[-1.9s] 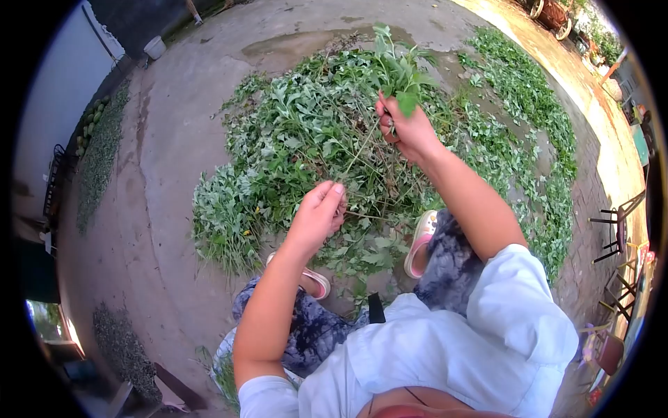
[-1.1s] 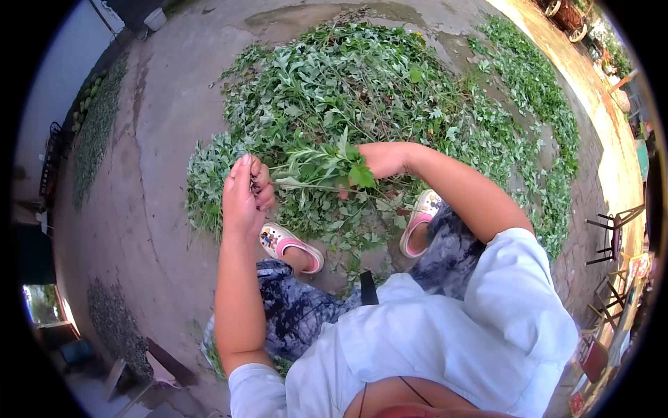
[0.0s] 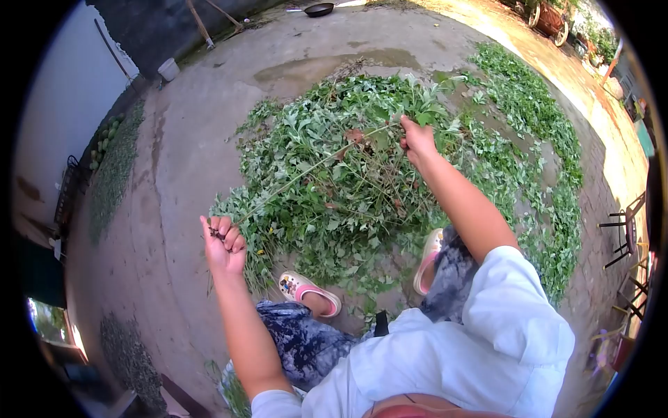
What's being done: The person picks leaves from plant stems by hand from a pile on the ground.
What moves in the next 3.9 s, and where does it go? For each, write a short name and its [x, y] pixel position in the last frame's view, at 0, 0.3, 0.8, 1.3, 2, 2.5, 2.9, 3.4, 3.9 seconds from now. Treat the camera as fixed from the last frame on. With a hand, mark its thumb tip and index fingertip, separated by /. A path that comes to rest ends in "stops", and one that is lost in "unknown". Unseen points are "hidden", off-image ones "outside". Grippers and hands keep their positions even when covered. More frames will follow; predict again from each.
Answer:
bunch of leafy stems: [417, 108] [423, 96] [348, 146] [352, 142] [433, 97] [363, 115] [264, 140] [188, 202] hidden
left hand: [202, 217]/[214, 229] [189, 222]/[202, 234] [336, 206]/[342, 227] [355, 215]/[353, 228] [335, 232]/[330, 245] [278, 295]/[270, 298] [229, 323]/[226, 327] [246, 370]/[245, 374] [244, 284]/[244, 285]
right hand: [401, 115]/[400, 118] [408, 116]/[404, 117] [352, 172]/[341, 161] [356, 171]/[347, 159] [428, 109]/[428, 109] [376, 117]/[373, 119] [261, 159]/[260, 161] [189, 228]/[199, 194] [305, 243]/[307, 243]

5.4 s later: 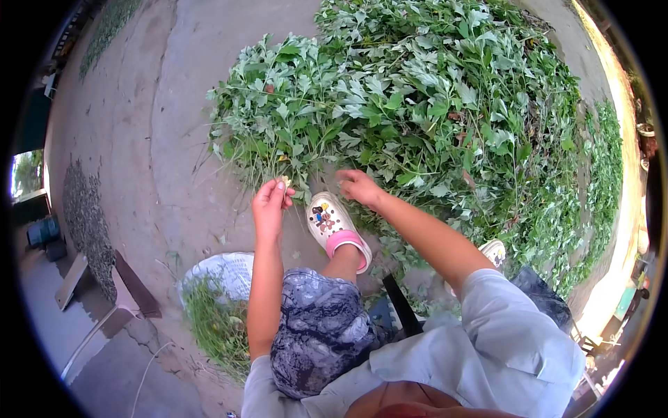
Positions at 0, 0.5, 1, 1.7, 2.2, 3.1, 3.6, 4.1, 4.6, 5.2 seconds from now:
small yellow leaf: [285, 182] [319, 202] hidden hidden hidden hidden hidden hidden hidden hidden
leafy plant stem: hidden hidden hidden hidden hidden hidden hidden [512, 144] [600, 151] [621, 186]
left hand: [282, 184]/[286, 181] [311, 198]/[319, 197] [228, 330]/[215, 321] unknown
right hand: [340, 183]/[335, 176] [325, 221]/[319, 216] [374, 299]/[368, 287] [464, 335]/[461, 326] unknown

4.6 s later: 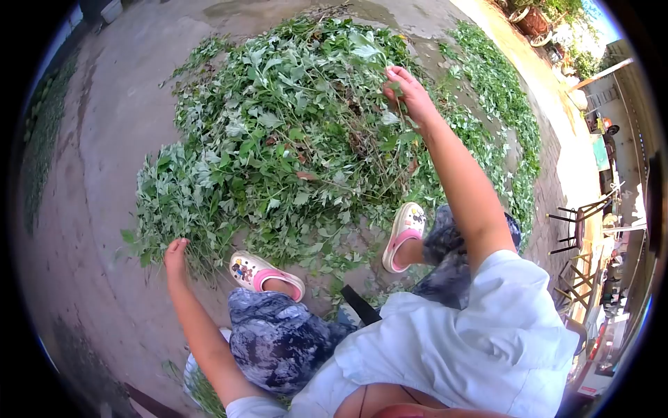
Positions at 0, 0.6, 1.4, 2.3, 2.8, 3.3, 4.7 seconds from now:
leafy plant stem: [378, 65] [367, 69] [311, 132] [328, 152] [403, 129] [278, 173] [438, 111]
left hand: [182, 240]/[185, 242] [325, 185]/[330, 193] [252, 176]/[253, 214] [313, 196]/[313, 192] [292, 200]/[300, 199] [287, 195]/[293, 197] [352, 228]/[343, 251]
right hand: [388, 73]/[384, 76] [368, 77]/[357, 88] [329, 149]/[327, 146] [344, 190]/[331, 188] [388, 181]/[367, 174] [311, 222]/[311, 199] [427, 91]/[418, 92]

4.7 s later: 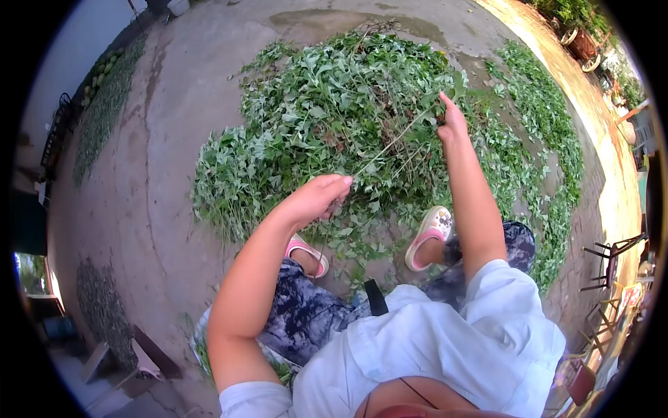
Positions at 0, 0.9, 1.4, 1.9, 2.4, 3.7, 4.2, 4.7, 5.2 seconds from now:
leafy plant stem: [436, 102] [415, 153] [418, 143] [247, 128] hidden hidden hidden hidden hidden
bunch of mugwort stems: hidden hidden hidden hidden hidden [356, 116] [366, 105] [367, 93] [370, 96]
left hand: [350, 179]/[342, 196] [172, 155]/[184, 157] [198, 350]/[196, 349] [207, 304]/[206, 307] [230, 226]/[220, 225] [317, 201]/[310, 189] [320, 201]/[311, 193] [322, 200]/[314, 191] [325, 189]/[318, 182]
right hand: [439, 91]/[435, 94] [424, 151]/[418, 151] [415, 143]/[409, 144] [254, 134]/[262, 130] [328, 176]/[326, 176] [368, 124]/[362, 126] [373, 118]/[377, 118] [371, 96]/[372, 94] [378, 106]/[372, 96]

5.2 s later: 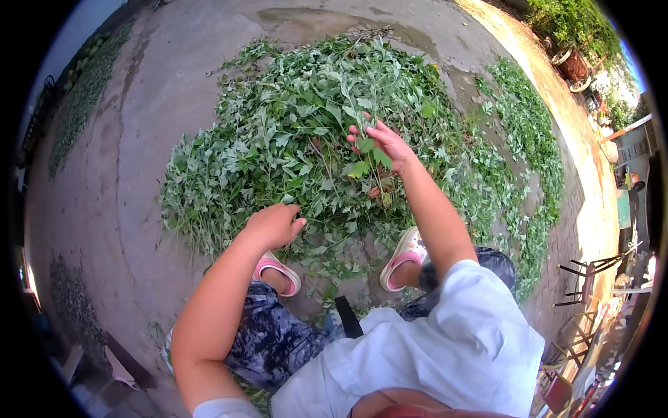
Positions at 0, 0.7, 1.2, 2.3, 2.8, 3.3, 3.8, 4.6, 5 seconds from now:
bunch of mugwort stems: [360, 115] [359, 97] [378, 102] [381, 114] [394, 115] [411, 103] [410, 95] [425, 102] [376, 106]
left hand: [303, 220]/[295, 209] [337, 183]/[341, 184] [351, 177]/[360, 186] [349, 191]/[357, 186] [354, 187]/[355, 197] [361, 189]/[359, 200] [352, 189]/[360, 187] [345, 182]/[343, 199] [266, 171]/[272, 173]
right hand: [368, 127]/[361, 114] [346, 124]/[342, 98] [363, 128]/[357, 104] [361, 121]/[355, 126] [373, 109]/[368, 132] [389, 101]/[386, 125] [418, 85]/[403, 98] [433, 83]/[417, 97] [371, 133]/[376, 129]

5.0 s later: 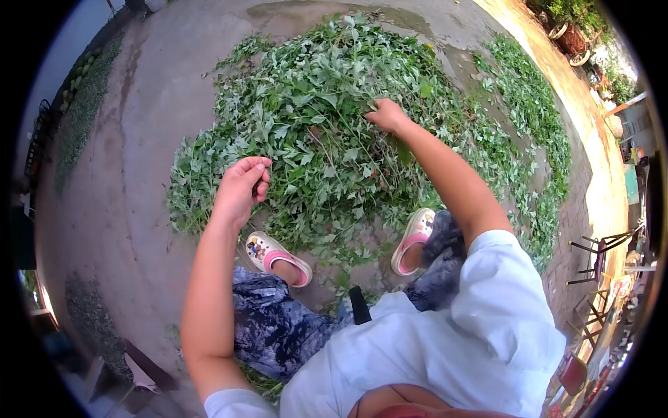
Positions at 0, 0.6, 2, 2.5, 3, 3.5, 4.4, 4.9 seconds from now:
bunch of mugwort stems: [371, 89] [364, 73] [325, 80] [344, 66] [387, 61] [392, 63] [408, 63] [350, 76]
long mugwort stem: hidden hidden [285, 99] [271, 123] [292, 78] [318, 96] [353, 106] [310, 43]
left hand: [262, 163]/[268, 164] [306, 165]/[313, 177] [276, 157]/[281, 165] [328, 151]/[323, 151] [291, 113]/[303, 117] [324, 121]/[330, 134] [342, 135]/[338, 152] [308, 111]/[320, 127]
right hand: [368, 117]/[373, 112] [347, 90]/[354, 98] [322, 111]/[320, 118] [340, 123]/[331, 125] [362, 105]/[350, 107] [361, 100]/[359, 106] [380, 80]/[373, 92] [347, 119]/[345, 130]

